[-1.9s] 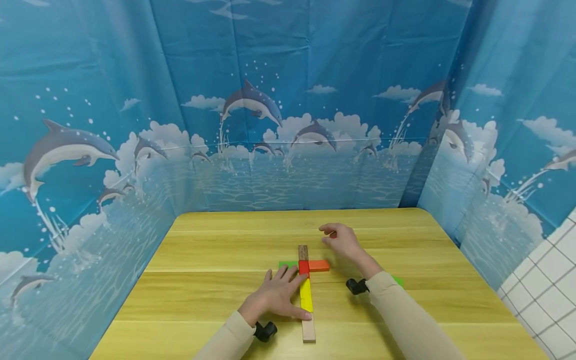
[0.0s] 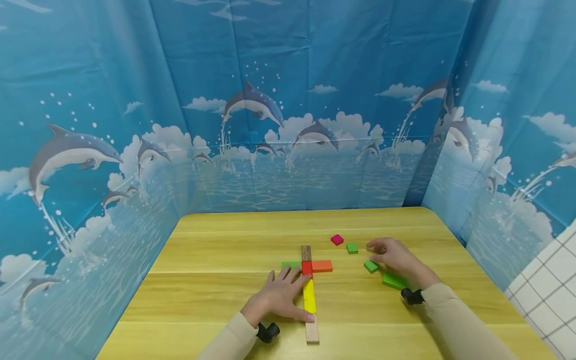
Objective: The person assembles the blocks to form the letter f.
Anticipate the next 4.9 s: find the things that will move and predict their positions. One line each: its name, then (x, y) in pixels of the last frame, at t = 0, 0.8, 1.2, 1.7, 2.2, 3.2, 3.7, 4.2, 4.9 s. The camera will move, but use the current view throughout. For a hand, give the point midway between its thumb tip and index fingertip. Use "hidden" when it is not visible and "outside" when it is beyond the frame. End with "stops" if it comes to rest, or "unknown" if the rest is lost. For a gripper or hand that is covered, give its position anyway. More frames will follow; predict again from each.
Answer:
long green block: (394, 281) (394, 281) (396, 284) (398, 285) (395, 284) (340, 253) (329, 239) (322, 232) (311, 236)
right hand: (377, 252) (388, 271) (392, 278) (392, 281) (390, 277) (347, 244) (339, 231) (332, 226) (321, 230)

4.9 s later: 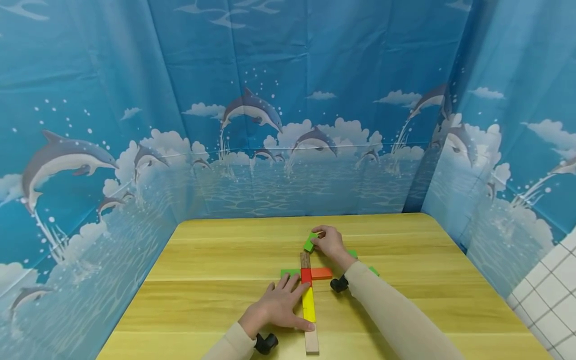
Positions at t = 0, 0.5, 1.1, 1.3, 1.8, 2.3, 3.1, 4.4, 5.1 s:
right hand: (320, 236) (318, 241) (318, 242) (319, 242) (320, 239) (326, 232) (345, 241) stops

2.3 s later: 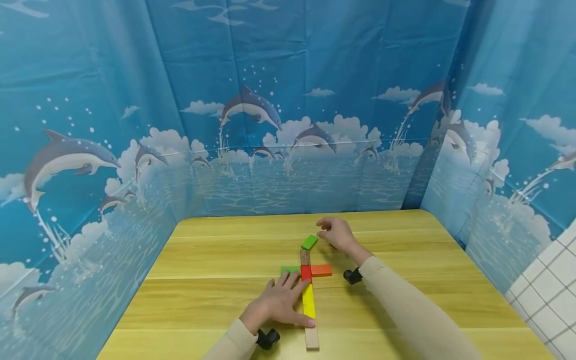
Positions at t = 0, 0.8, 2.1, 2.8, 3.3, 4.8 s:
magenta square block: hidden (335, 244) (334, 243) (334, 242) (329, 240) (321, 236)
right hand: (325, 229) (344, 238) (342, 242) (343, 238) (337, 238) (328, 234)

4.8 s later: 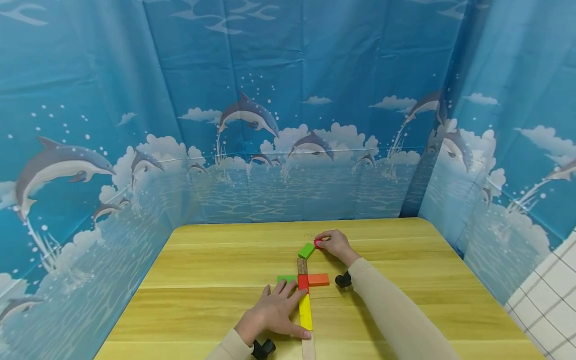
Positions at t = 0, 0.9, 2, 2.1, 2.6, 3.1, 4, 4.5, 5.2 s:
right hand: (325, 241) (326, 240) (344, 245) (345, 246) (351, 254) (352, 259) (353, 260) (354, 261) (349, 254)

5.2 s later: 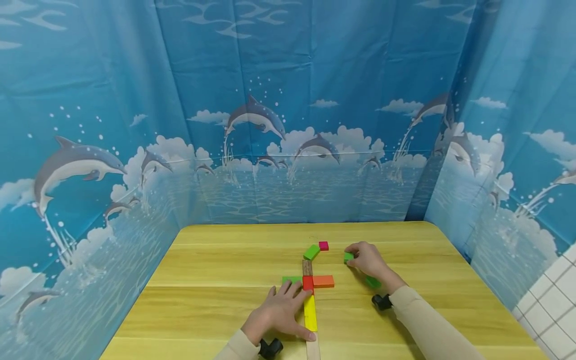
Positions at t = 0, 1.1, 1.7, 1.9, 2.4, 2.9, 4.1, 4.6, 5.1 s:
small green square block: (348, 258) (340, 248) (335, 247) stops
right hand: (354, 257) (346, 247) (342, 245) (342, 246) (341, 247) (341, 247) (355, 248) (366, 259) (375, 274)

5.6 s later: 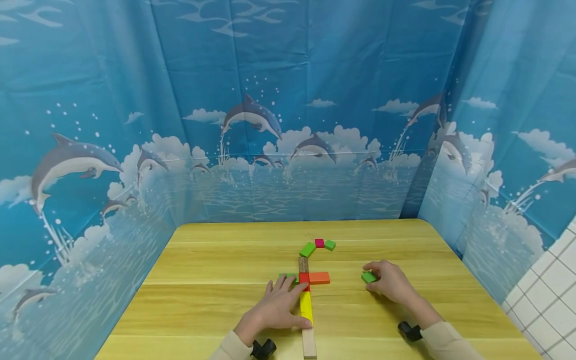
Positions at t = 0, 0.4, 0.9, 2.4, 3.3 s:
small green square block: (369, 277) (368, 278) (367, 278) (348, 262) (340, 253)
right hand: (373, 278) (374, 279) (372, 279) (354, 263) (346, 254)

